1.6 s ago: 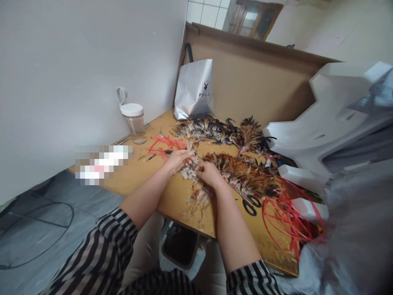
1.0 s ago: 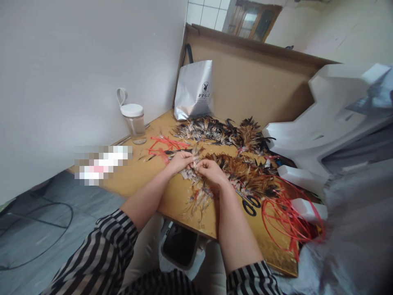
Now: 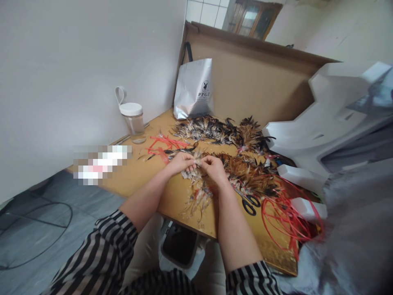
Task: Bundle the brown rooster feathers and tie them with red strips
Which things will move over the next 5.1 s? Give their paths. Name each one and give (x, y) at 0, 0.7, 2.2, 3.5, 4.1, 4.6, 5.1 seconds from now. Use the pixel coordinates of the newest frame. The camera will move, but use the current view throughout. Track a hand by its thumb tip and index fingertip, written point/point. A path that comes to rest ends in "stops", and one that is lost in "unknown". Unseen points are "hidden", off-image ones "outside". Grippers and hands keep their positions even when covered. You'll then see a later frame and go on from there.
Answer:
small bunch of brown rooster feathers: (196, 156) (184, 140) (195, 151) (193, 150) (195, 153) (196, 154) (184, 141)
left hand: (199, 162)/(197, 167) (186, 146)/(186, 148) (196, 157)/(196, 159) (195, 156)/(194, 158) (197, 159)/(195, 162) (199, 163)/(197, 167) (187, 146)/(186, 151)

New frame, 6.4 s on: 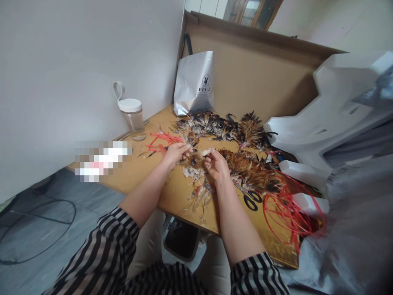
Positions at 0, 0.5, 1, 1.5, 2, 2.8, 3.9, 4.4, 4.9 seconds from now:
small bunch of brown rooster feathers: (191, 141) (193, 143) (195, 146) (197, 147) (197, 149) (193, 140) (193, 142) (196, 147) (197, 147)
left hand: (192, 146)/(191, 151) (192, 147)/(193, 148) (197, 152)/(197, 155) (197, 153)/(196, 155) (199, 156)/(198, 159) (192, 147)/(191, 150) (193, 149)/(192, 151) (195, 152)/(196, 154) (197, 152)/(194, 156)
right hand: (211, 149)/(211, 151) (203, 153)/(204, 152) (196, 159)/(195, 162) (203, 152)/(203, 154) (201, 153)/(200, 155) (205, 155)/(205, 156) (202, 158)/(201, 159) (199, 154)/(199, 154) (197, 155)/(197, 158)

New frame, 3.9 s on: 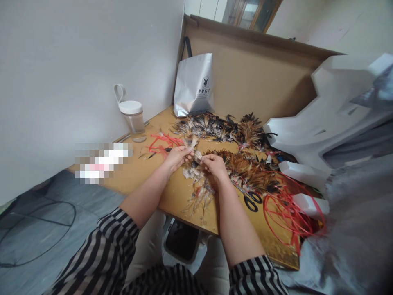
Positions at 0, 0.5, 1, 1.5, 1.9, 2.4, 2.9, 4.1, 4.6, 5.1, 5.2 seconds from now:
left hand: (193, 150)/(192, 153) (195, 153)/(196, 155) (197, 153)/(194, 157) (200, 155)/(196, 158) (197, 151)/(195, 155) (196, 153)/(196, 155) stops

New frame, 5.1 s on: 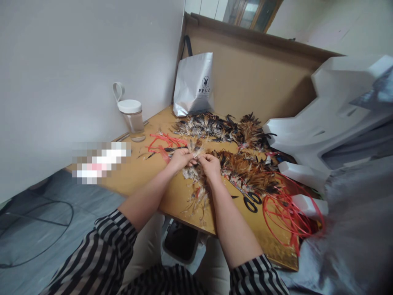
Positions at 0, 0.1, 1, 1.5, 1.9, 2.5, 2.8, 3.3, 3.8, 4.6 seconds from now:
right hand: (199, 155)/(199, 160) (198, 155)/(198, 161) (200, 156)/(201, 162) (198, 155)/(198, 161) (198, 156)/(201, 161) (201, 155)/(202, 160) (201, 155)/(201, 160) (201, 155)/(202, 159) (197, 157)/(197, 153) (199, 158)/(197, 154)

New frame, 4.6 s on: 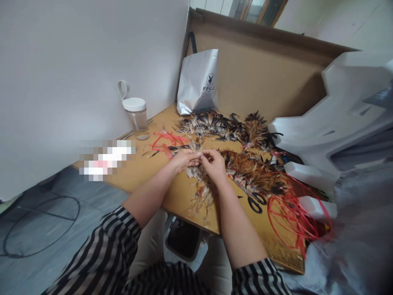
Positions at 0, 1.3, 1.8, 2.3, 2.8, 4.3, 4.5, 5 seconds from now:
small bunch of brown rooster feathers: (196, 147) (206, 150) (201, 143) (200, 143) (203, 146) (204, 148) (205, 146) (195, 139)
left hand: (202, 154)/(202, 157) (205, 161)/(205, 163) (201, 150)/(201, 151) (200, 151)/(200, 151) (201, 155)/(204, 154) (206, 158)/(204, 161) (204, 154)/(202, 157) (197, 146)/(196, 148)
right hand: (203, 157)/(202, 153) (205, 155)/(205, 155) (218, 157)/(216, 160) (212, 154)/(211, 156) (213, 155)/(208, 152) (208, 154)/(207, 156) (211, 152)/(208, 153) (204, 160)/(202, 156)

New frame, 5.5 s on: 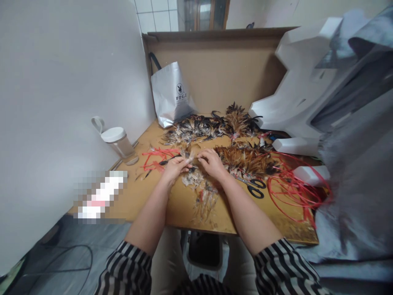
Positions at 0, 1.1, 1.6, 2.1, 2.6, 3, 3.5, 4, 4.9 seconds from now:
right hand: (200, 159)/(197, 159) (195, 156)/(195, 160) (194, 159)/(194, 160) (195, 159)/(196, 162) (204, 169)/(205, 171) (204, 164)/(203, 162) (202, 159)/(201, 159) (203, 159)/(199, 158) (197, 157)/(198, 162)

